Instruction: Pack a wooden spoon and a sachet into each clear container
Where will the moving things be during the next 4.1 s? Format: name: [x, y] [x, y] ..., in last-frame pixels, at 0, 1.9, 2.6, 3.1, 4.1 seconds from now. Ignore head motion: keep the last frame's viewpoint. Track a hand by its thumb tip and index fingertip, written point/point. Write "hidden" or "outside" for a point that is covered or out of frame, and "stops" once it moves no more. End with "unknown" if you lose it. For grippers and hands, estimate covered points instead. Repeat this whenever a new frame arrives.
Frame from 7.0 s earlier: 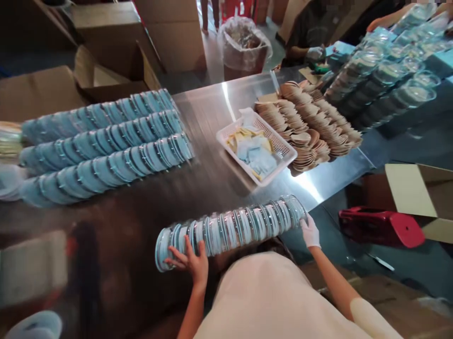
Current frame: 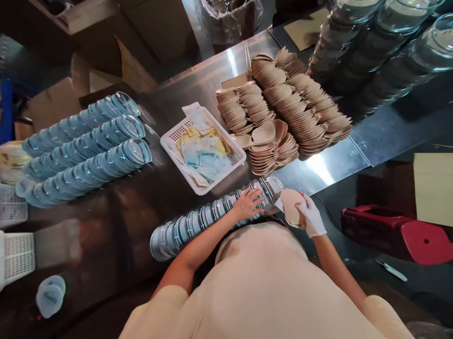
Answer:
tan wooden spoon: hidden [268, 152] [267, 187] [257, 171] hidden
pale blue sachet: hidden [221, 167] [259, 179] [242, 179] hidden
left hand: [263, 211]/[263, 202] [220, 168]/[223, 170] [266, 178]/[264, 175] [250, 181]/[243, 171] [246, 211]/[247, 192]
right hand: [297, 202]/[299, 193] [273, 159]/[272, 157] [278, 198]/[273, 197] [268, 162]/[263, 160] [246, 206]/[244, 199]

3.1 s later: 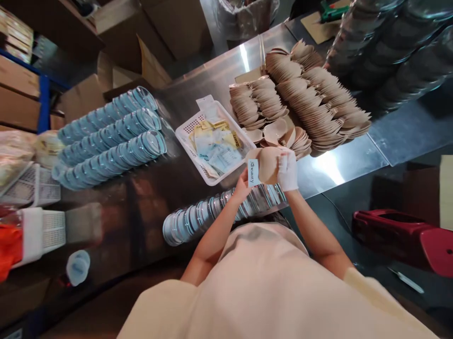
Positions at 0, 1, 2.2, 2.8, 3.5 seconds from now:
tan wooden spoon: hidden hidden [277, 140] [272, 186] [239, 200]
left hand: [261, 175]/[254, 165] [256, 205]/[257, 186] [231, 159]/[220, 158] unknown
right hand: [281, 155]/[275, 153] [256, 199]/[254, 193] [277, 152]/[278, 151] [273, 191]/[280, 177] [246, 204]/[243, 194]

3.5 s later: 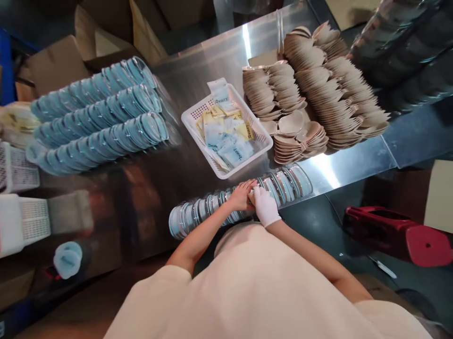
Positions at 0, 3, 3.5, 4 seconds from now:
tan wooden spoon: hidden [310, 150] [296, 183] hidden
pale blue sachet: hidden [226, 154] [283, 170] hidden
left hand: [254, 210]/[258, 182] [226, 151]/[228, 151] [277, 169]/[280, 165] [259, 180]/[262, 166]
right hand: [260, 201]/[255, 189] [303, 161]/[304, 155] [296, 192]/[296, 179] unknown

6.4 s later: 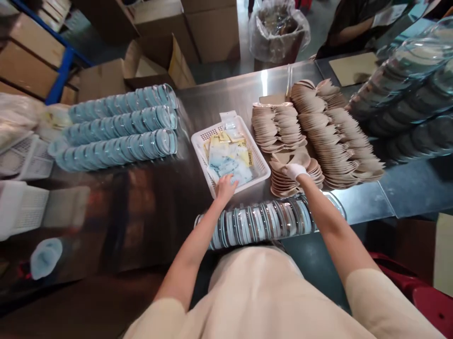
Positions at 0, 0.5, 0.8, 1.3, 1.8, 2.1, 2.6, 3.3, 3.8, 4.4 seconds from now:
tan wooden spoon: [285, 168] [304, 162] [287, 204] [279, 217] [273, 209] [265, 228] [271, 236] [258, 228] hidden hidden
pale blue sachet: hidden [222, 175] [266, 192] [285, 194] [280, 196] [271, 209] hidden hidden hidden hidden
left hand: [232, 185]/[229, 179] [231, 177]/[230, 177] [262, 188]/[258, 190] [285, 193]/[280, 193] [276, 199]/[277, 193] [260, 207]/[260, 198] [258, 236]/[255, 213] [252, 232]/[259, 213] [258, 234]/[257, 230] [244, 184]/[237, 177]
right hand: [283, 167]/[284, 166] [301, 174]/[303, 173] [280, 221]/[281, 219] [284, 227]/[282, 210] [285, 217]/[289, 206] [279, 229]/[279, 216] [267, 246]/[274, 229] [260, 236]/[262, 232] [261, 241]/[258, 236] [284, 173]/[288, 172]

